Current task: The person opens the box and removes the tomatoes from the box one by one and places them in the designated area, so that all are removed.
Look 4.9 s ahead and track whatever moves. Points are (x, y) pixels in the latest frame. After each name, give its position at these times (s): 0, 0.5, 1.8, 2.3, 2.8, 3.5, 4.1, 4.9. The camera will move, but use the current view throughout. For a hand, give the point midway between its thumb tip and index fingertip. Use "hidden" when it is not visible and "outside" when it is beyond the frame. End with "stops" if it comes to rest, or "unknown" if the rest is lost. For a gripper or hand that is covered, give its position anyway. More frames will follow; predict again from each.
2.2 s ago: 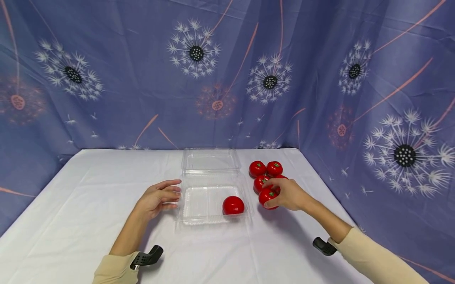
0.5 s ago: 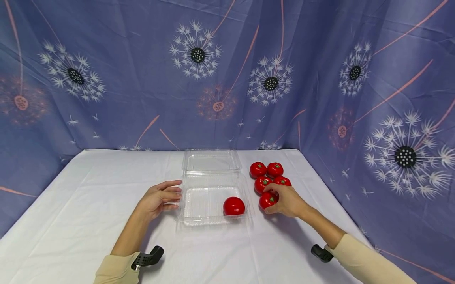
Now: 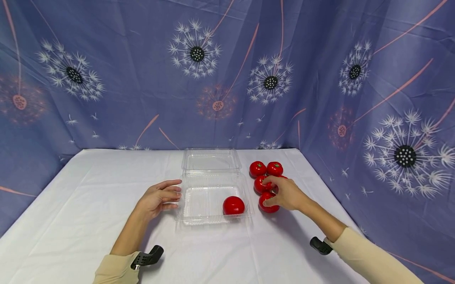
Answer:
right hand: (264, 195) (251, 190) (228, 201) (227, 204) (225, 205) (221, 206) stops

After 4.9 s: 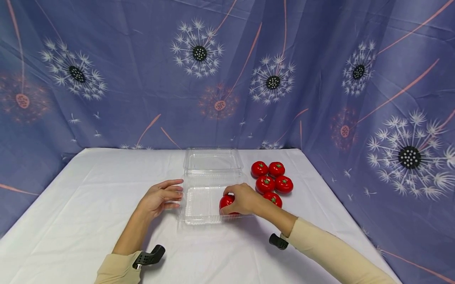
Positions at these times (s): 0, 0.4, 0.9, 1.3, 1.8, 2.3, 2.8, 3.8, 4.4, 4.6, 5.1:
red tomato: (229, 205) (228, 200) (229, 195) (229, 191) (230, 190) (238, 186) (251, 181) (283, 186) (292, 194) (292, 196) (291, 200)
right hand: (222, 207) (221, 198) (224, 195) (225, 194) (226, 191) (235, 189) (247, 185) (283, 190) (291, 198) (291, 202) (291, 205)

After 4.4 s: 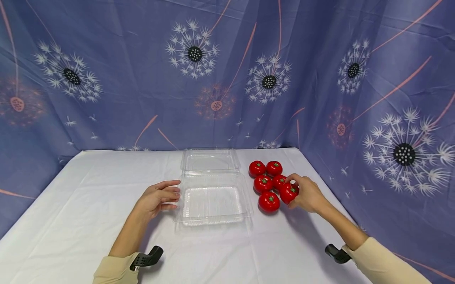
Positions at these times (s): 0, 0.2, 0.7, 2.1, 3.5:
left hand: (178, 189) (178, 189) (178, 189) (177, 190) (166, 185)
right hand: (288, 198) (289, 201) (288, 204) (286, 203) (263, 174)

